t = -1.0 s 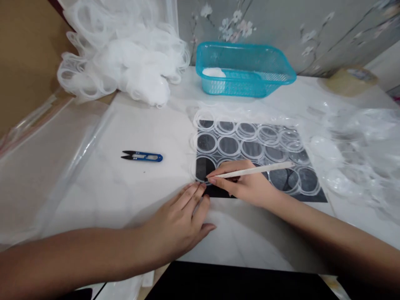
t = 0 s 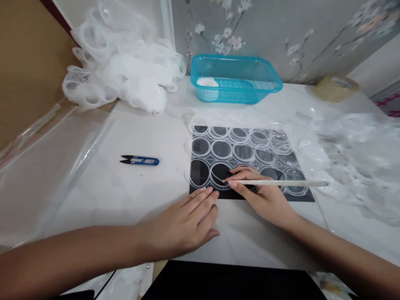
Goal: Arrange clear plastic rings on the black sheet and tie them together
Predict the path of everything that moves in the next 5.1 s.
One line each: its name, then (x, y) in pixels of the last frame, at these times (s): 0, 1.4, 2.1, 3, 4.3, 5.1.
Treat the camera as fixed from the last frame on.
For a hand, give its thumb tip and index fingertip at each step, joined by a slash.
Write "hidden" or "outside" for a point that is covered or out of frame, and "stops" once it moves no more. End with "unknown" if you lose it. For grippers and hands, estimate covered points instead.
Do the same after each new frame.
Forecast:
white pen-shaped craft tool: (275, 182) (306, 154) hidden hidden outside (355, 127)
bunch of clear plastic rings: (220, 175) (243, 181) hidden hidden hidden (204, 73)
left hand: (218, 232)/(215, 209) (229, 200)/(236, 163) unknown
right hand: (231, 184)/(227, 184) (276, 162)/(269, 168) unknown

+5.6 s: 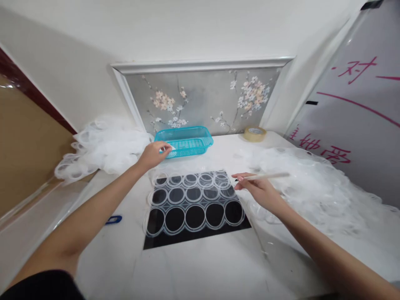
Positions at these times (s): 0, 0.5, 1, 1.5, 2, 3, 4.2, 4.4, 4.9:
white pen-shaped craft tool: (262, 177) (246, 196) (233, 163) (245, 187) (269, 228) (181, 201) (201, 184) (199, 207) (200, 210)
translucent sheet of die-cut rings: (194, 197) (194, 198) (195, 194) (195, 191) (194, 187) (197, 200) stops
left hand: (172, 153)/(171, 153) (164, 189)/(167, 186) (168, 185)/(169, 182) (164, 179)/(165, 170) (149, 227)/(140, 236) (148, 265)/(154, 232) (153, 268)/(155, 237) (168, 276)/(172, 238) (174, 270)/(177, 234)
right hand: (237, 178)/(233, 183) (225, 189)/(230, 190) (226, 156)/(225, 157) (222, 180)/(230, 178) (245, 214)/(256, 216) (157, 214)/(160, 217) (181, 184)/(177, 185) (180, 217)/(177, 220) (179, 222)/(176, 224)

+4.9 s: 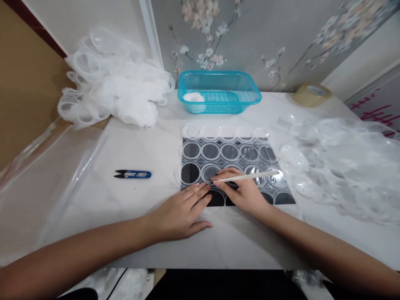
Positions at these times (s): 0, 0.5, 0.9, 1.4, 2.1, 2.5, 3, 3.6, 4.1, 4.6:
white pen-shaped craft tool: (244, 177) (276, 183) (268, 175) (269, 177) (297, 180) (295, 175) (296, 179) (297, 180) (348, 177) (321, 175)
left hand: (212, 228)/(211, 196) (220, 234)/(219, 199) (242, 223)/(235, 193) (241, 219)/(234, 193) (255, 231)/(253, 199) (262, 217)/(256, 192) (262, 216)/(256, 192) (261, 215)/(257, 192) (266, 220)/(266, 195) (283, 214)/(279, 190)
right hand: (216, 185)/(210, 186) (244, 177)/(237, 176) (242, 179)/(237, 180) (242, 180)/(237, 181) (269, 178)/(260, 179) (267, 177)/(260, 179) (267, 179)/(260, 179) (267, 182)/(258, 182) (310, 163)/(299, 164) (292, 173)/(283, 173)

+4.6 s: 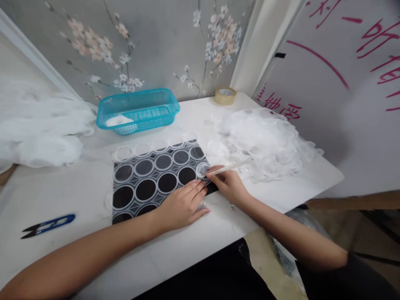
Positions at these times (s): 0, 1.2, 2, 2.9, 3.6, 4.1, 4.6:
white pen-shaped craft tool: (228, 167) (229, 170) (255, 134) (201, 191) (218, 142) (222, 161) (227, 170)
bunch of clear plastic rings: hidden hidden hidden hidden hidden (205, 167) (205, 178)
left hand: (210, 212)/(207, 191) (210, 216)/(208, 191) (217, 234)/(209, 192) (201, 246)/(192, 202) (174, 260)/(171, 215) (196, 188)/(192, 182) (185, 187)/(187, 186)
right hand: (209, 173)/(206, 175) (207, 176)/(203, 176) (231, 141)/(223, 143) (187, 193)/(180, 193) (190, 150)/(189, 154) (208, 155)/(205, 157) (208, 170)/(206, 172)

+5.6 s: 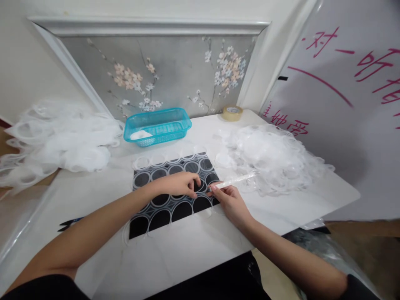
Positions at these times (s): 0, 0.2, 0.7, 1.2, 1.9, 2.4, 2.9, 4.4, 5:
white pen-shaped craft tool: (233, 182) (233, 181) (229, 182) (199, 186) (195, 190) (196, 219) (202, 173) (175, 192) (172, 226)
bunch of clear plastic rings: hidden hidden hidden (191, 192) (189, 188) (188, 195) (192, 192) hidden (173, 203)
left hand: (198, 196)/(200, 187) (200, 192)/(197, 192) (178, 148)/(178, 157) (177, 220)/(179, 198) (177, 242)/(178, 214) (178, 242)/(178, 213) (173, 248)/(174, 220) (172, 252)/(168, 222) (175, 253)/(166, 221)
right hand: (212, 185)/(208, 188) (211, 185)/(208, 192) (212, 186)/(207, 190) (201, 182)/(198, 185) (176, 201)/(172, 201) (176, 211)/(169, 212) (186, 175)/(186, 179) (154, 206)/(152, 206) (155, 219)/(151, 217)

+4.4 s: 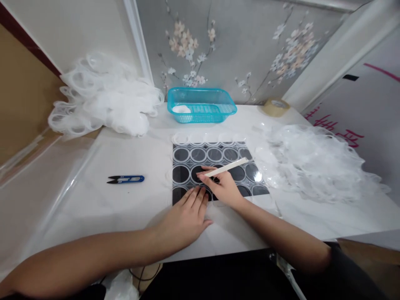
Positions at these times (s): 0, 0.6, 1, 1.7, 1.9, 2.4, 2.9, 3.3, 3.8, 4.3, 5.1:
white pen-shaped craft tool: (224, 168) (214, 199) (242, 146) (201, 168) (200, 168) (201, 169) (204, 177) (203, 172) (202, 174) (285, 127) outside
bunch of clear plastic rings: hidden (217, 178) (226, 165) (204, 165) (199, 164) (198, 166) (194, 171) (194, 169) (194, 170) (216, 162) (309, 128)
left hand: (212, 222)/(207, 195) (214, 223)/(204, 194) (208, 221)/(199, 189) (195, 221)/(185, 194) (196, 221)/(186, 194) (195, 221)/(185, 194) (195, 219)/(185, 195) (194, 218)/(183, 195) (195, 219)/(184, 195) (190, 214)/(187, 195) (265, 117)/(265, 125)
right hand: (200, 177)/(196, 176) (198, 189)/(193, 187) (222, 145)/(218, 149) (179, 179)/(175, 179) (179, 179)/(175, 182) (180, 181)/(175, 182) (182, 185)/(176, 186) (181, 183)/(176, 185) (182, 185)/(176, 186) (247, 123)/(241, 129) outside/(399, 82)

